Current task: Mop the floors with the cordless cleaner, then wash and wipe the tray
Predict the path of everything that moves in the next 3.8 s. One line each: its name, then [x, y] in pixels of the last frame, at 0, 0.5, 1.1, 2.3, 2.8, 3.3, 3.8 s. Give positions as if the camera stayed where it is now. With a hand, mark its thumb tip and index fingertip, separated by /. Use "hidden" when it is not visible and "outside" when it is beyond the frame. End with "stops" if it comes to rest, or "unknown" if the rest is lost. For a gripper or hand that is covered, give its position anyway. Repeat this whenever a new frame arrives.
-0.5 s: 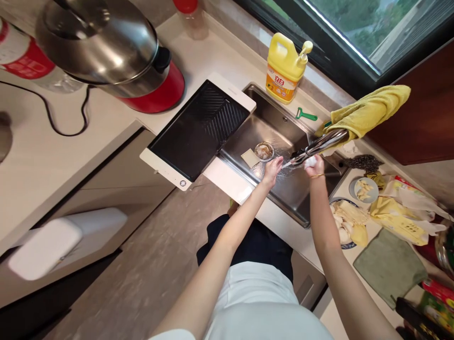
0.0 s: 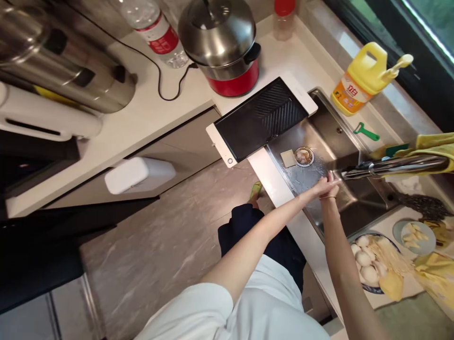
white wiping cloth: hidden hidden [274, 146] [215, 120] [222, 133] stops

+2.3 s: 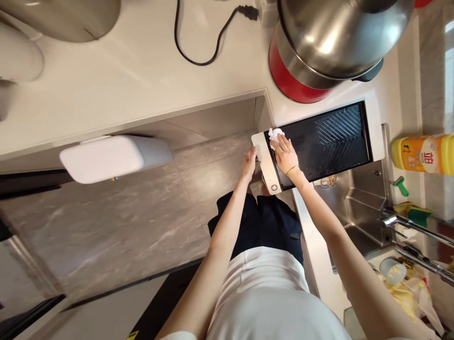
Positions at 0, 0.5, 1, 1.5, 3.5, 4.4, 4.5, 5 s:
white wiping cloth: [275, 135] [280, 156] [282, 155] [282, 155] [256, 140] [289, 163] [280, 155] [307, 122]
right hand: [278, 152]/[271, 141] [282, 167]/[276, 163] [284, 166]/[278, 163] [283, 167]/[279, 163] [260, 146]/[255, 132] [285, 167]/[285, 161] [280, 163]/[276, 158] [305, 138]/[298, 126]

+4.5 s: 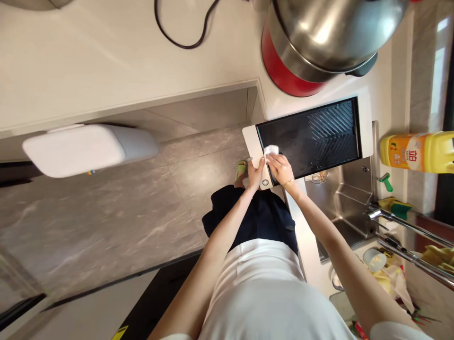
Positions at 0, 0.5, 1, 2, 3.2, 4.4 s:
white wiping cloth: [271, 151] [298, 118] [268, 128] [271, 147] [295, 164] [297, 152]
right hand: [270, 159]/[266, 154] [296, 134]/[289, 121] [283, 136]/[272, 127] [282, 152]/[277, 147] [292, 174]/[291, 174] [307, 160]/[300, 157]

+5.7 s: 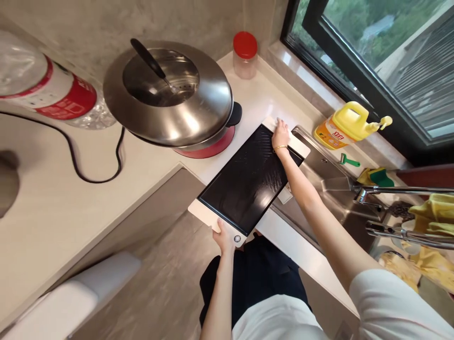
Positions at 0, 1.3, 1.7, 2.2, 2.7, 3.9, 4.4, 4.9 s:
white wiping cloth: [277, 123] [256, 124] [271, 120] [298, 142] [284, 163] [224, 202] [255, 130] [202, 196]
right hand: [278, 129]/[276, 119] [255, 134]/[253, 124] [268, 128]/[271, 118] [296, 156]/[303, 146] [289, 173]/[289, 164] [233, 212]/[224, 205] [254, 139]/[256, 127] [209, 206]/[200, 200]

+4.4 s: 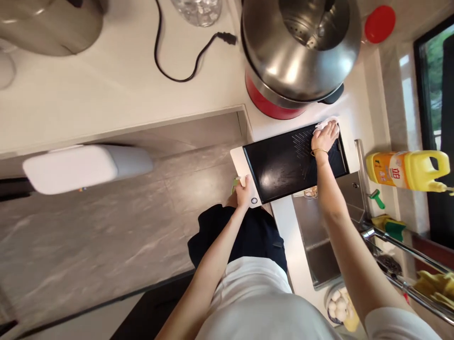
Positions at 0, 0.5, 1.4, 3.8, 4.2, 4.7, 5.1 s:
black electric grill tray with white ends: [295, 161] [296, 161] [294, 160] [299, 161] [299, 166] [324, 168] [338, 163]
white wiping cloth: [326, 124] [251, 150] [332, 162] [324, 191] [326, 191] [355, 175] [337, 156]
left hand: [247, 176]/[247, 176] [247, 176]/[247, 174] [248, 177]/[248, 176] [286, 203]/[291, 184] [303, 190]/[310, 178] [310, 182]/[325, 169] [332, 176]/[327, 160]
right hand: [320, 131]/[328, 122] [252, 162]/[246, 152] [325, 172]/[337, 166] [332, 190]/[325, 188] [325, 183]/[325, 186] [346, 170]/[336, 160] [333, 156]/[325, 145]

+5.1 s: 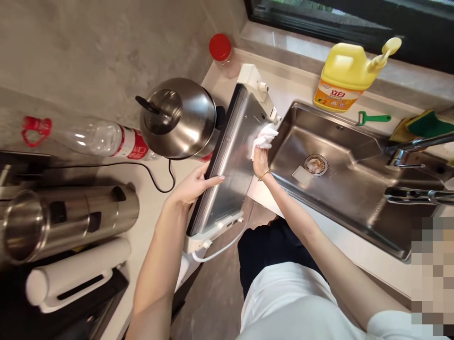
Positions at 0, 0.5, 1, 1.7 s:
black electric grill tray with white ends: [231, 161] [235, 164] [239, 161] [240, 161]
white wiping cloth: [265, 137] [273, 120] [274, 119] [254, 116]
left hand: [226, 178]/[226, 166] [228, 185]/[226, 176] [233, 181]/[232, 170] [234, 173]/[234, 160]
right hand: [255, 144]/[252, 139] [258, 131]/[256, 125] [256, 124]/[254, 114] [236, 127]/[234, 117]

